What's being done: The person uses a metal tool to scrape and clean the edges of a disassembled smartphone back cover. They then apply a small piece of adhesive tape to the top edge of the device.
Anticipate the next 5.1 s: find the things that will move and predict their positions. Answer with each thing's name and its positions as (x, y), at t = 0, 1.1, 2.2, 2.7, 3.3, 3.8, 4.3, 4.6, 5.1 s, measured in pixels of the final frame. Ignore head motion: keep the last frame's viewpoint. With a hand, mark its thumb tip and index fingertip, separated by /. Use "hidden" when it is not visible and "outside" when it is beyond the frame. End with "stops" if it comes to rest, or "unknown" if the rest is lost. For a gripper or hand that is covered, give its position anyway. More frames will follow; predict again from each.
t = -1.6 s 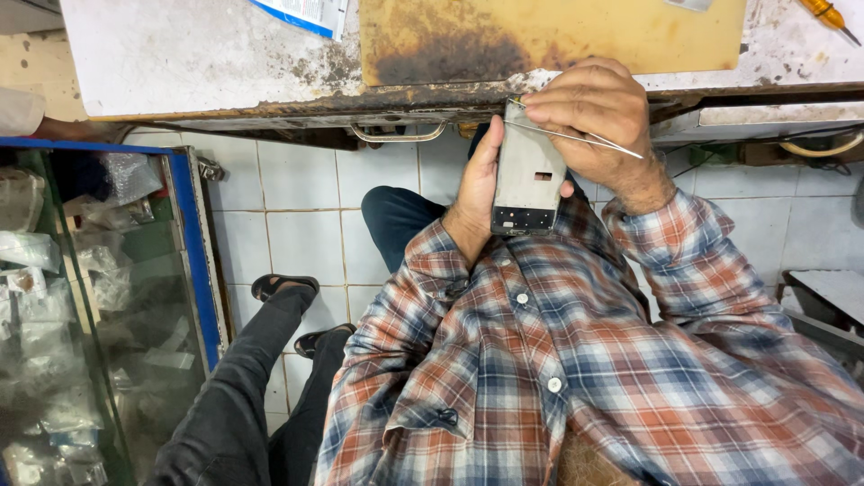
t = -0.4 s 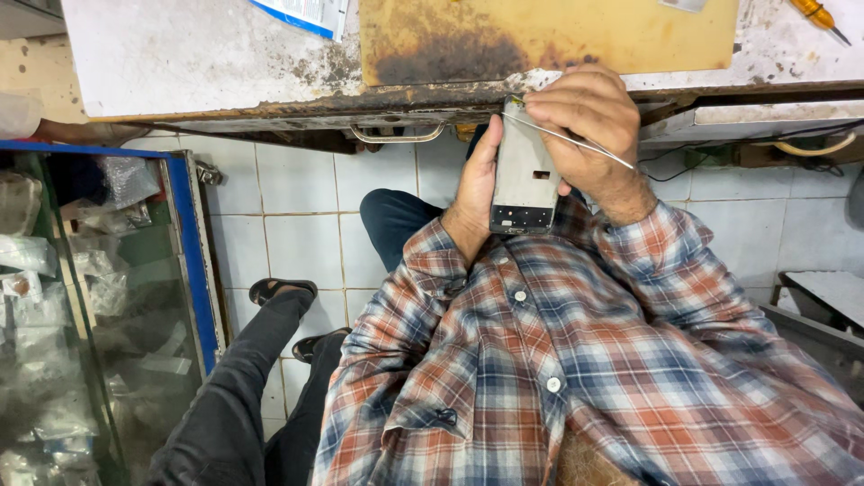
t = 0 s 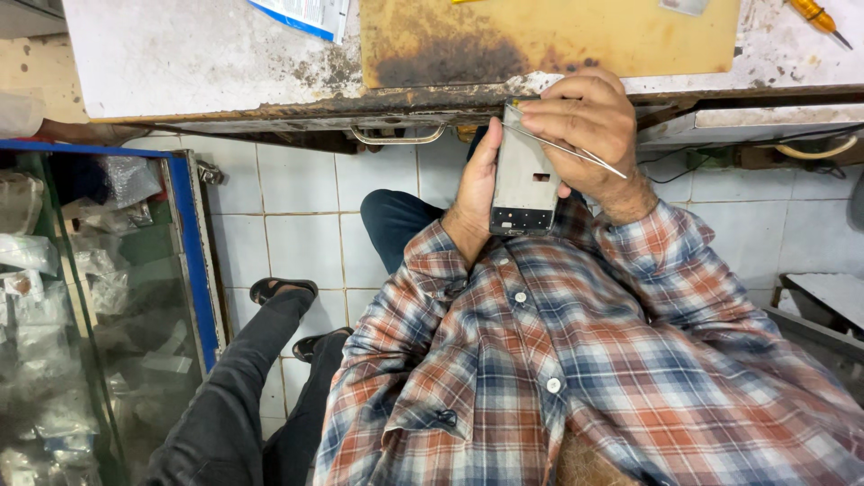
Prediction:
metal tweezers: (570, 150) (679, 155) (561, 143) (560, 142) (568, 148) stops
left hand: (489, 118)/(552, 127) (483, 117)/(557, 113) (485, 120)/(542, 127) (485, 120)/(546, 127) (486, 119)/(538, 123) (487, 119)/(534, 122) (487, 121)/(543, 129) stops
right hand: (524, 127)/(529, 118) (604, 136)/(611, 130) (522, 118)/(524, 112) (519, 118)/(523, 112) (530, 115)/(530, 111) (532, 117)/(528, 110) (530, 119)/(527, 110) (525, 125)/(526, 116) (523, 126)/(528, 114)

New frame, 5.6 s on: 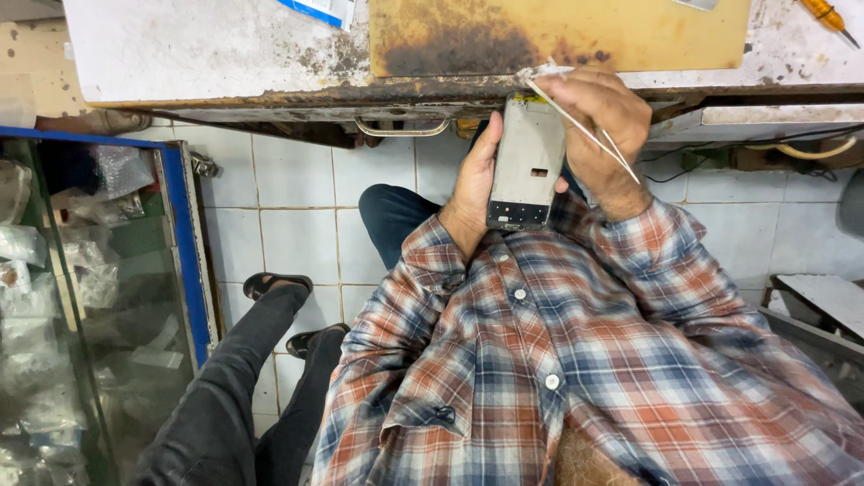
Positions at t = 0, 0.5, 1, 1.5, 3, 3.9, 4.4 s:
metal tweezers: (589, 132) (554, 106) (546, 98) (552, 101) (567, 107) (605, 94) (622, 100)
left hand: (491, 115)/(552, 128) (489, 114)/(549, 119) (488, 116)/(549, 118) (489, 114)/(553, 120) (495, 116)/(557, 123) (495, 113)/(559, 111) (487, 109)/(557, 105)
right hand: (550, 90)/(549, 79) (508, 102)/(506, 82) (521, 78)/(512, 69) (515, 95)/(518, 87) (524, 103)/(526, 88) (563, 56)/(569, 52) (585, 74)/(587, 37)

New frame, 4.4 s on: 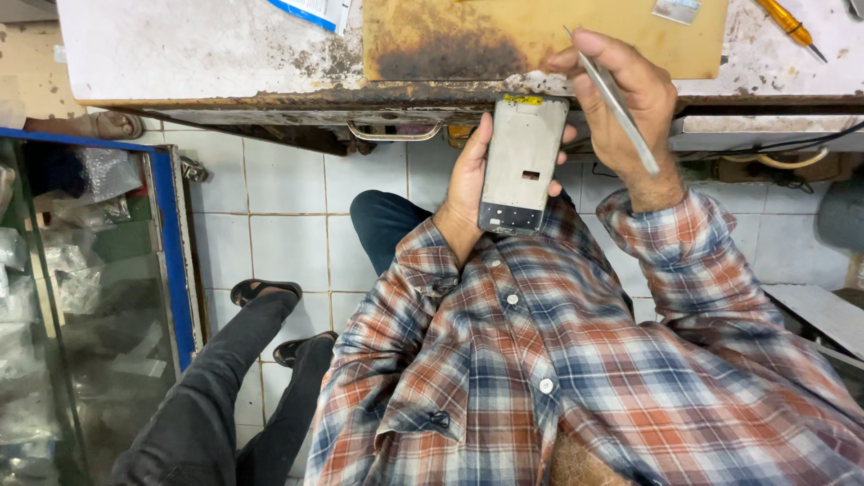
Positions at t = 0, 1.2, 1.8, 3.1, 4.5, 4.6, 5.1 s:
gray smartphone frame: (521, 165) (523, 163) (524, 163) (516, 163) (516, 154) (514, 150) (513, 144)
metal tweezers: (614, 104) (565, 137) (561, 141) (554, 170) (541, 203) (540, 189) (541, 207)
left hand: (483, 113)/(551, 111) (487, 115)/(538, 121) (487, 116)/(537, 123) (483, 115)/(524, 120) (471, 114)/(521, 111) (469, 113)/(518, 111) (468, 109)/(524, 102)
right hand: (579, 79)/(581, 43) (523, 110)/(526, 101) (519, 114)/(520, 107) (511, 150)/(510, 149) (496, 177)/(497, 177) (498, 167)/(497, 170) (498, 190)/(499, 191)

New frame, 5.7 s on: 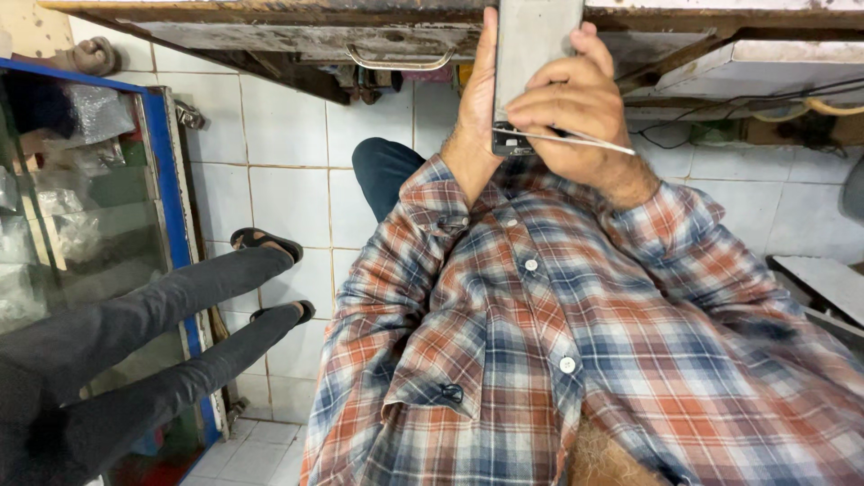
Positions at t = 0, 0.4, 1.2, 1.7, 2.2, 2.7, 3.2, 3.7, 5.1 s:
gray smartphone frame: (535, 65) (532, 63) (530, 58) (533, 58) (529, 67) outside (649, 107) (561, 71) (549, 83)
metal tweezers: (567, 139) (562, 154) (562, 157) (567, 151) (570, 160) outside outside hidden hidden
left hand: (482, 22)/(566, 13) (480, 13)/outside (479, 7)/(559, 3) (482, 9)/outside (478, 6)/outside outside (504, 141)/(657, 76) (504, 6)/(603, 7) (502, 24)/(568, 20)
right hand: (517, 120)/(520, 122) (507, 141)/(512, 139) (507, 144)/(514, 146) (510, 138)/(517, 140) (523, 159)/(523, 157) outside outside outside outside

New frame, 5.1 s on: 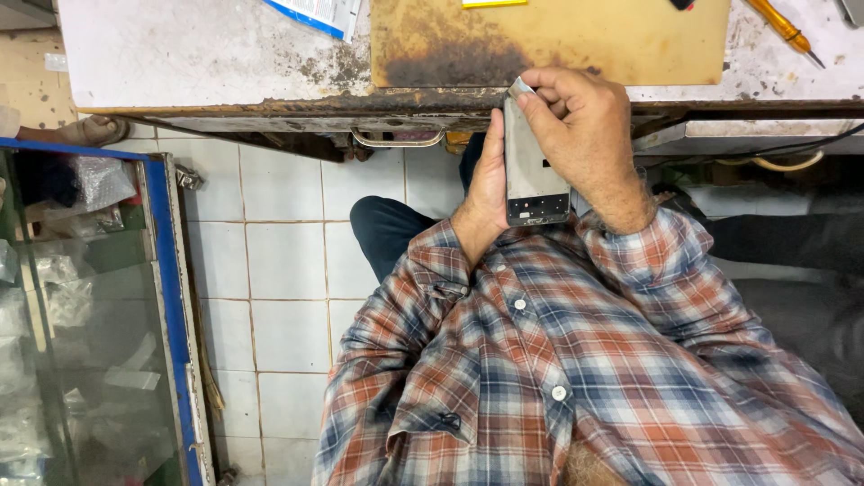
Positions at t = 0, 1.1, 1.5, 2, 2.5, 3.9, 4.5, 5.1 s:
gray smartphone frame: (536, 157) (537, 157) (537, 158) (539, 153) (541, 150) (543, 147) stops
small silver razor blade: (521, 90) (516, 102) (517, 110) (516, 126) (522, 125) (524, 132) (519, 146) (528, 151)
left hand: (493, 111)/(549, 107) (497, 111)/(550, 110) (500, 113)/(547, 113) (497, 113)/(547, 114) (497, 112)/(546, 116) (498, 109)/(555, 110) (498, 105)/(565, 104) (497, 102)/(566, 104)
right hand: (524, 97)/(528, 75) (520, 105)/(523, 87) (522, 109)/(524, 96) (519, 120)/(520, 106) (524, 125)/(526, 108) (527, 137)/(531, 123) (525, 147)/(527, 131) (529, 151)/(533, 137)

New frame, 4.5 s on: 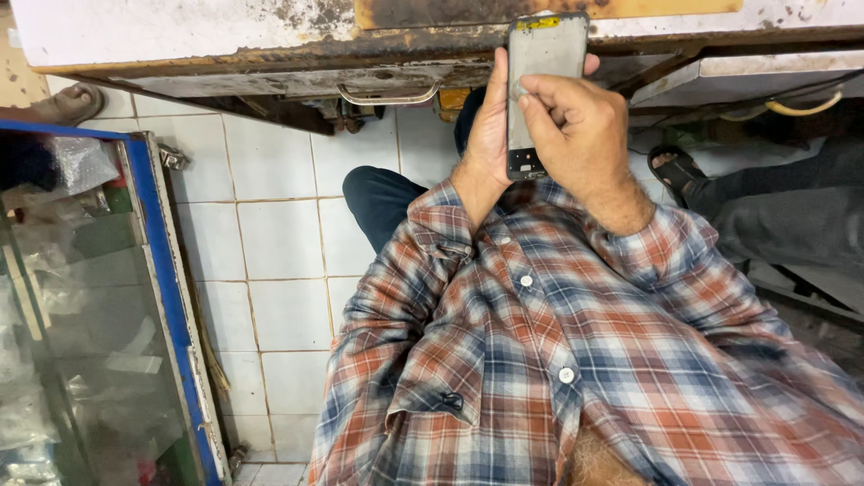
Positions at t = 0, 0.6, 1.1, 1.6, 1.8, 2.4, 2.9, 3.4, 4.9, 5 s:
small silver razor blade: (520, 89) (524, 93) (521, 110) (518, 132) (515, 130) (512, 129) (508, 137) (514, 157) (516, 149) (516, 148)
left hand: (495, 57)/(569, 52) (494, 52)/(570, 51) (484, 55)/(561, 45) (479, 48)/(557, 33) (479, 49)/(557, 33) (478, 51)/(556, 40) (478, 49)/(555, 36) (480, 46)/(554, 34) (486, 48)/(559, 38) (485, 49)/(558, 40)
right hand: (525, 100)/(527, 81) (531, 104)/(535, 87) (526, 119)/(528, 99) (520, 133)/(521, 116) (521, 134)/(522, 117) (518, 140)/(522, 123) (515, 144)/(518, 128) (518, 156)/(519, 140) (523, 150)/(523, 136) (522, 149)/(520, 137)

